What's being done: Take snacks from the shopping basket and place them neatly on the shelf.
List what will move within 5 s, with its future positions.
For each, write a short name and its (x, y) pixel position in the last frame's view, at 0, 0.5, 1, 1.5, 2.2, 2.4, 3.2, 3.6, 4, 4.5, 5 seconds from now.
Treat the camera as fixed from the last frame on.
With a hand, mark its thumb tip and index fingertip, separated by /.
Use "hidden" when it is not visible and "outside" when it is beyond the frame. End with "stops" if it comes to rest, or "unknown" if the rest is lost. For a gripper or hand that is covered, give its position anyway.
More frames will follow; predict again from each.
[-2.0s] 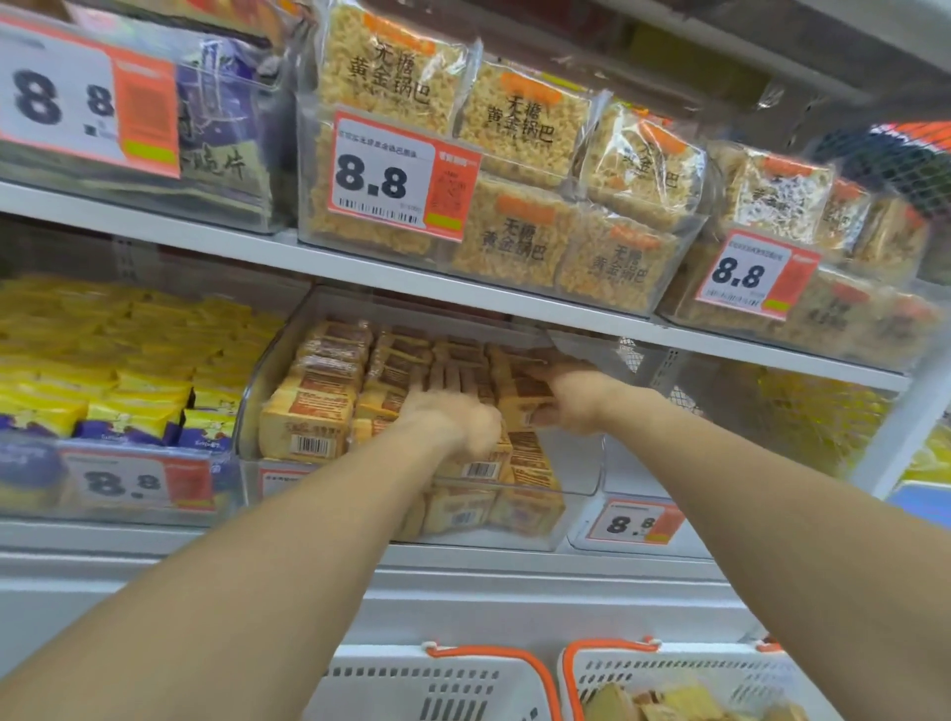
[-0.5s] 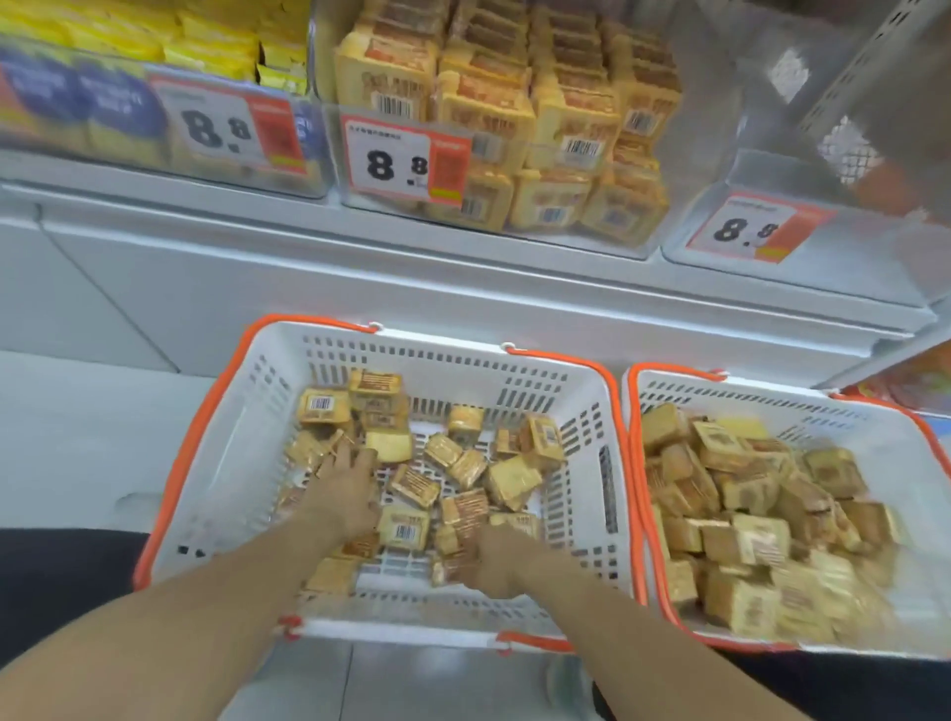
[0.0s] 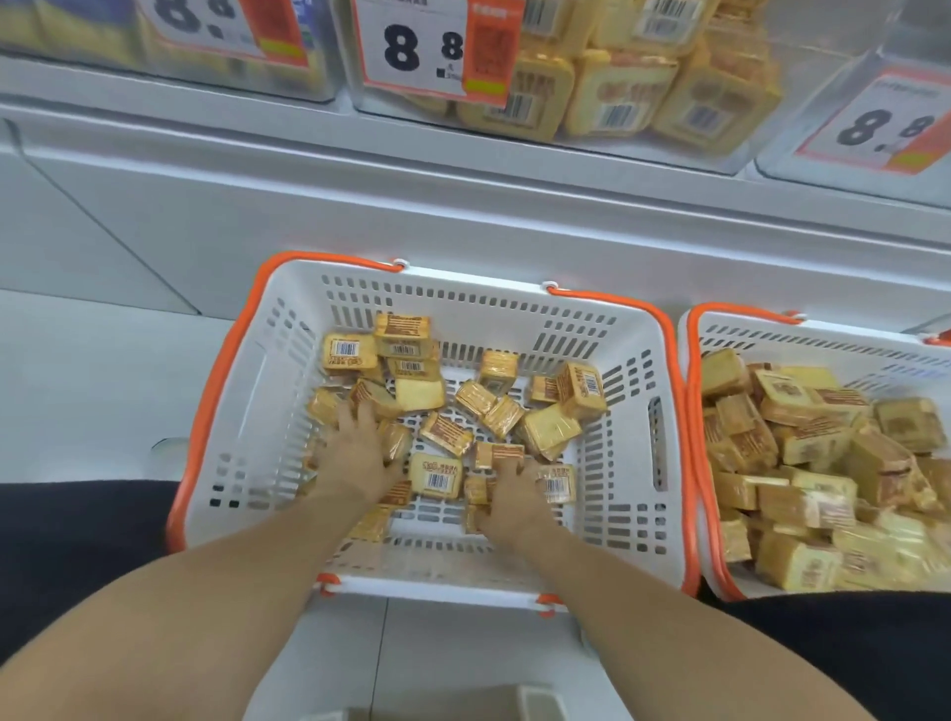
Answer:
yellow wrapped biscuit pack: hidden (360, 436) (385, 413) (528, 285) (601, 301) (611, 274) (630, 252) (693, 209) outside outside outside
yellow wrapped biscuit pack: (478, 489) (477, 488) (479, 483) (703, 354) (708, 349) (698, 304) (660, 277) (727, 250) outside (731, 7) outside
left hand: (404, 455)/(372, 409) (384, 465)/(373, 425) (391, 384)/(392, 414) (525, 276)/(558, 318) (586, 250)/(645, 304) (573, 234)/(657, 272) (692, 248)/(647, 260) (805, 186)/(709, 205) outside outside outside
right hand: (475, 517)/(502, 473) (467, 511)/(482, 470) (471, 492)/(477, 466) (691, 270)/(708, 395) (742, 350)/(692, 334) (737, 349)/(695, 299) (692, 276)/(658, 257) (746, 256)/(743, 121) outside (772, 1)/outside outside

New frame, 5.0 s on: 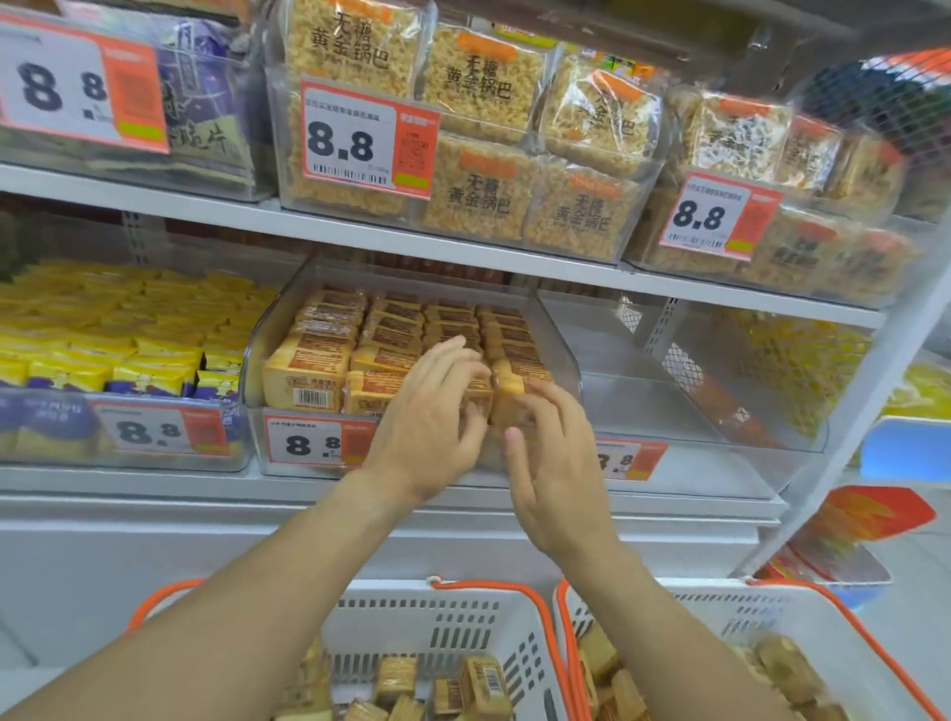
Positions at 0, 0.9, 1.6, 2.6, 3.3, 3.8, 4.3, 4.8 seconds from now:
yellow wrapped biscuit pack: hidden outside outside (403, 637) (404, 563) (407, 568) (402, 388) (307, 265)
yellow wrapped biscuit pack: hidden outside outside (538, 613) (475, 570) (422, 547) (393, 366) (303, 284)
left hand: (472, 405)/(486, 372) outside outside (406, 614)/(422, 624) (393, 536)/(407, 538) (421, 522)/(414, 514) (337, 423)/(335, 349) (307, 461)/(317, 383)
right hand: (515, 424)/(516, 394) outside outside (510, 537)/(503, 615) (483, 593)/(472, 550) (420, 546)/(421, 515) (424, 388)/(444, 340) (325, 293)/(354, 259)

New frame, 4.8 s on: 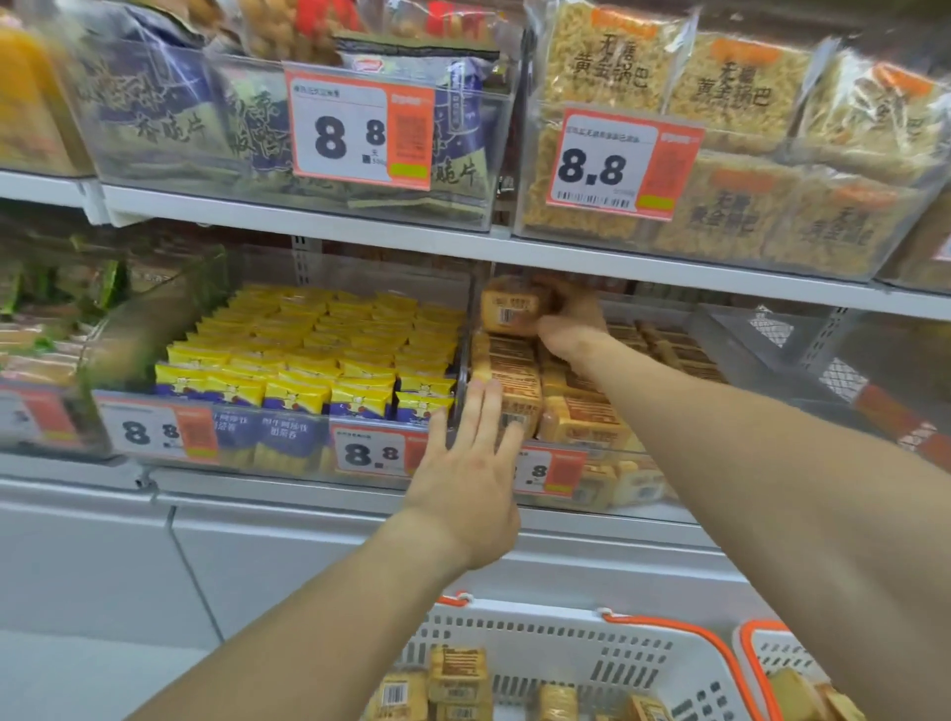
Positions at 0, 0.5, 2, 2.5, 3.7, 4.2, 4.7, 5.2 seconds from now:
yellow wrapped biscuit pack: hidden hidden outside outside (652, 624) (618, 545) (614, 542) (682, 566)
yellow wrapped biscuit pack: outside outside outside outside (820, 575) (699, 504) (689, 546) (706, 568)
left hand: (515, 488)/(516, 407) (513, 484)/(515, 414) outside outside (582, 570)/(662, 629) (563, 534)/(653, 550) (574, 540)/(639, 547) (611, 545)/(638, 556)
right hand: (505, 314)/(527, 278) (517, 308)/(540, 309) outside outside (870, 613)/(818, 584) (677, 591)/(720, 461) (664, 625)/(723, 497) (674, 615)/(701, 543)

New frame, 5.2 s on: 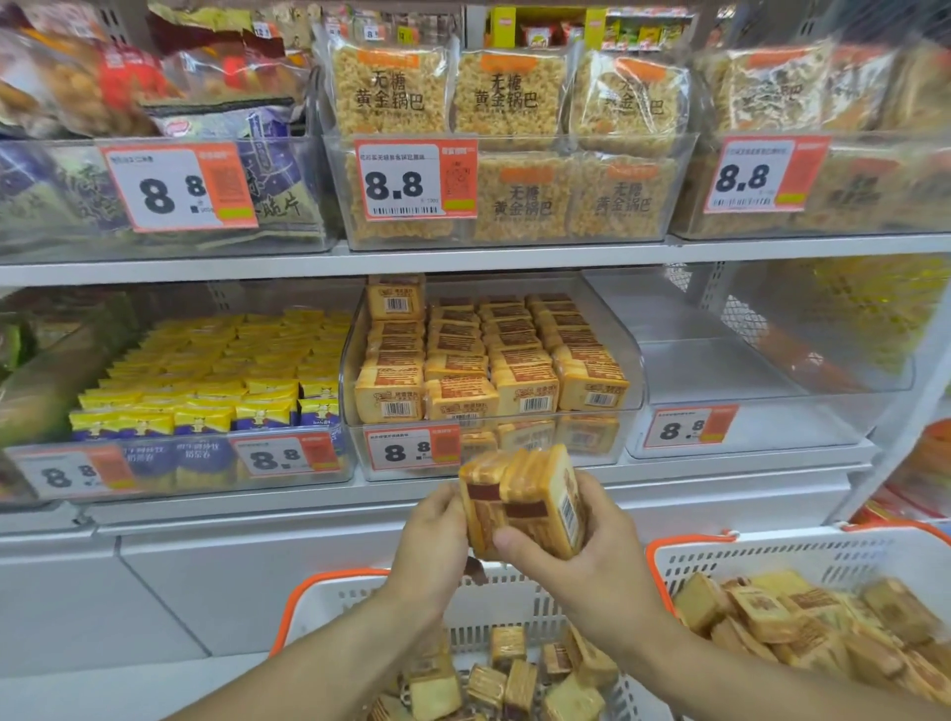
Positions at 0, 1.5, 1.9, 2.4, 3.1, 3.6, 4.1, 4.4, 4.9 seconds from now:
yellow wrapped biscuit pack: (487, 502) (402, 306) (389, 302) stops
yellow wrapped biscuit pack: (541, 501) (401, 330) (393, 326) stops
yellow wrapped biscuit pack: hidden hidden hidden hidden hidden outside outside (425, 594) (437, 538)
yellow wrapped biscuit pack: outside outside outside outside outside outside (499, 714) (515, 533) (540, 523)
left hand: (471, 497)/(498, 502) (421, 505)/(408, 415) (432, 499)/(413, 416) (421, 495)/(415, 451) outside outside outside (447, 519)/(409, 587) (451, 520)/(449, 532)
right hand: (494, 541)/(523, 482) (393, 324)/(418, 294) (390, 329)/(407, 285) (429, 364)/(430, 370) outside outside outside (518, 539)/(517, 534) (550, 553)/(545, 487)

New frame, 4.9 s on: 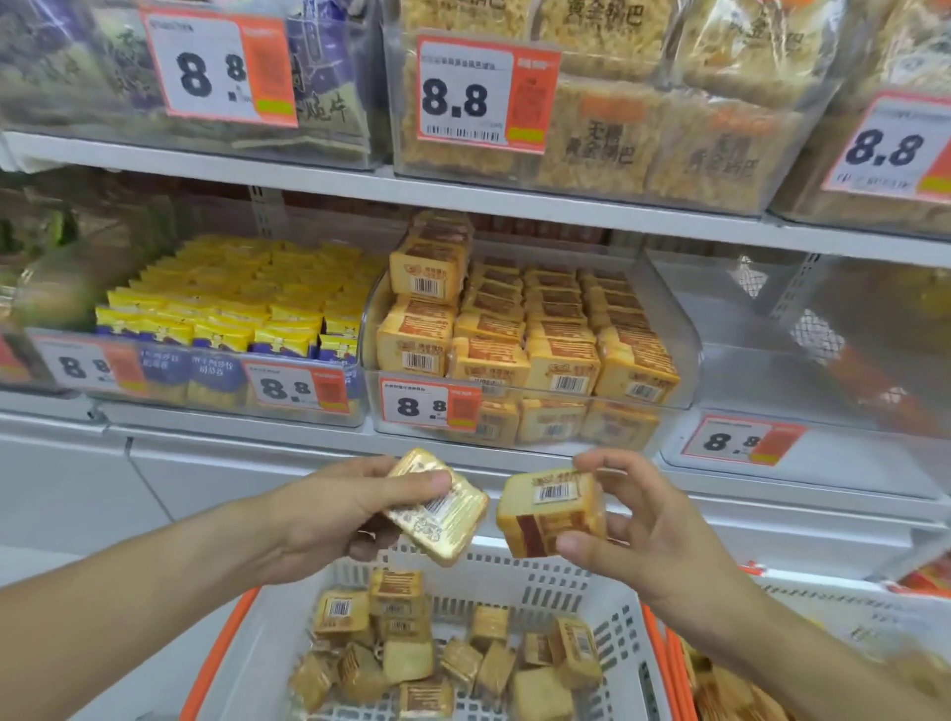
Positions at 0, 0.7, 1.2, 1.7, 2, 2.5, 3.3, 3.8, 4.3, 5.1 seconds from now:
yellow wrapped biscuit pack: (435, 504) (443, 494) (456, 545) (473, 431) (487, 333) (449, 281) (421, 272) stops
yellow wrapped biscuit pack: (551, 511) (554, 477) (484, 508) (478, 468) (480, 294) (424, 302) (411, 303) stops
yellow wrapped biscuit pack: (361, 673) (361, 673) (361, 673) (361, 673) (361, 673) (361, 673) (361, 673) (361, 673) (357, 684) outside
yellow wrapped biscuit pack: (541, 694) (541, 694) (541, 694) (541, 694) (541, 694) (541, 694) (541, 694) (541, 694) (533, 689) outside
left hand: (453, 488)/(450, 501) (453, 499)/(453, 483) (503, 489)/(529, 513) (459, 453)/(470, 409) (394, 444)/(391, 364) (393, 444)/(395, 367) (411, 545)/(420, 545) outside/(351, 681) outside/(377, 669) outside
right hand: (557, 547)/(565, 473) (553, 553)/(580, 472) (476, 572)/(516, 487) (482, 494)/(498, 432) (486, 315)/(500, 295) (423, 318)/(482, 262) (505, 552)/(500, 546) outside/(538, 700) outside/(527, 648) outside

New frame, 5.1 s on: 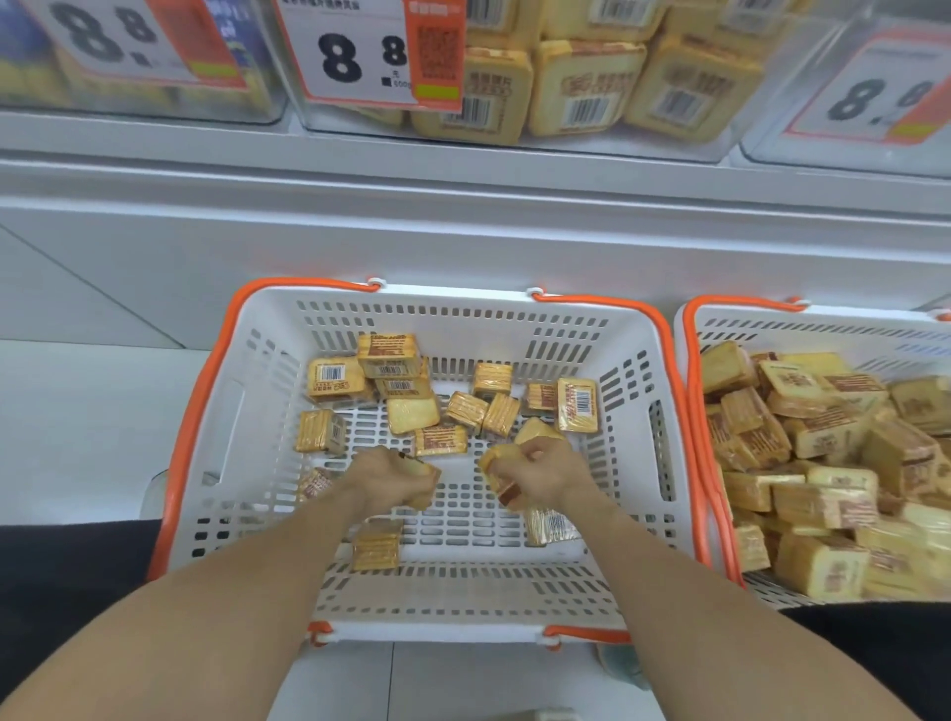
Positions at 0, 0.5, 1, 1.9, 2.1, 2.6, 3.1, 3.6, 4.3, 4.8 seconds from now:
yellow wrapped biscuit pack: (415, 482) (449, 358) (558, 319) (467, 169) (457, 173) (490, 210) (487, 180) outside hidden hidden
yellow wrapped biscuit pack: (504, 471) (567, 388) (809, 207) (751, 39) outside (556, 41) outside outside outside outside
left hand: (436, 480)/(413, 485) (429, 327)/(481, 347) (591, 329)/(556, 289) (503, 208)/(452, 232) (501, 202)/(464, 235) (433, 83)/(512, 188) (494, 127)/(529, 184) (417, 90)/outside (380, 198)/(373, 33) (388, 198)/(364, 17)
right hand: (492, 462)/(514, 455) (570, 331)/(540, 349) (747, 131)/(706, 195) (655, 137)/(664, 130) outside/(645, 26) (561, 154)/(516, 151) (526, 162)/(484, 173) outside outside outside

